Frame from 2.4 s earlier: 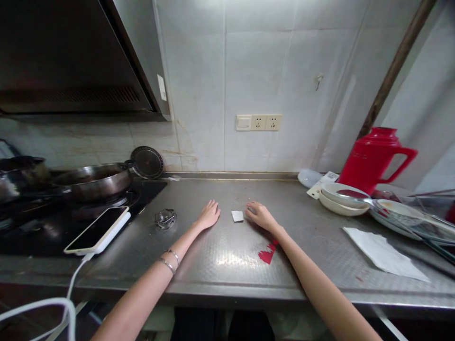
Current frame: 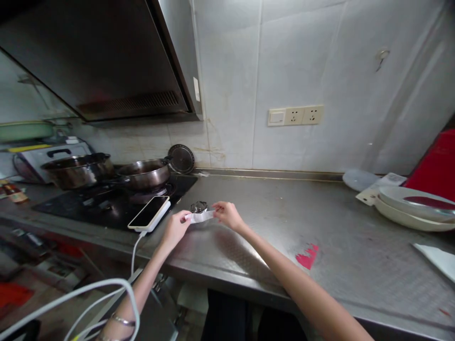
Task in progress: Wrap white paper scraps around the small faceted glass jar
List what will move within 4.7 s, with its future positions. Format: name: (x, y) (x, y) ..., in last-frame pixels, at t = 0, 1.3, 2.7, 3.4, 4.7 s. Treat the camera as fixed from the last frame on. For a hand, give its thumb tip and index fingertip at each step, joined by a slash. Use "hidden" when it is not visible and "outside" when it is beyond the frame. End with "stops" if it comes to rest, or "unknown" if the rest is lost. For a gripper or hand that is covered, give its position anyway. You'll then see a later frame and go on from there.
small faceted glass jar: (200, 207) (199, 208) (273, 204) (271, 211) (271, 211)
white paper scrap: (200, 217) (199, 216) (272, 214) (270, 219) (269, 221)
left hand: (191, 218)/(193, 216) (199, 218)/(198, 210) (269, 215)/(268, 202) (266, 220)/(268, 210) (267, 221)/(267, 211)
right hand: (216, 214)/(209, 209) (203, 219)/(200, 204) (279, 217)/(276, 199) (277, 223)/(274, 206) (276, 224)/(273, 207)

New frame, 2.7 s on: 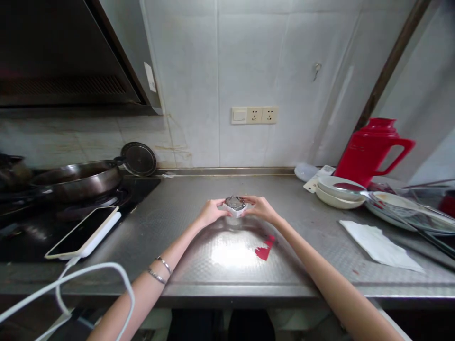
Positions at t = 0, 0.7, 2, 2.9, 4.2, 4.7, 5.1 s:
small faceted glass jar: (235, 204) (233, 210) (233, 211) (233, 212) stops
white paper scrap: (235, 213) (233, 219) (233, 220) (233, 222) (237, 195) (231, 212) (230, 212)
left hand: (231, 215)/(231, 201) (229, 221)/(231, 209) (230, 222)/(230, 210) (226, 223)/(220, 200) (228, 206)/(224, 195) (236, 226)/(227, 200) (236, 224)/(231, 207)
right hand: (241, 216)/(238, 198) (239, 222)/(237, 204) (239, 223)/(236, 205) (245, 217)/(246, 219) (243, 197)/(241, 198) (238, 213)/(234, 216) (235, 216)/(233, 220)

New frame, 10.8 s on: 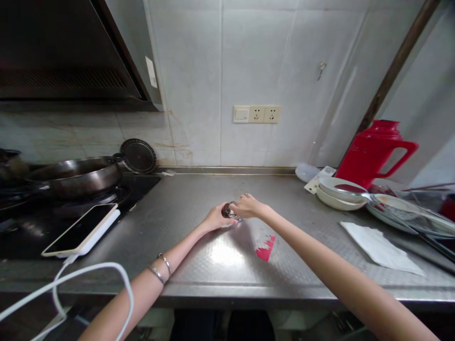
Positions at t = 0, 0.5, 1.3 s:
left hand: (237, 223)/(233, 208) (237, 224)/(233, 207) (234, 222)/(233, 198)
right hand: (234, 211)/(234, 213) (234, 214)/(236, 217) (246, 213)/(239, 211)

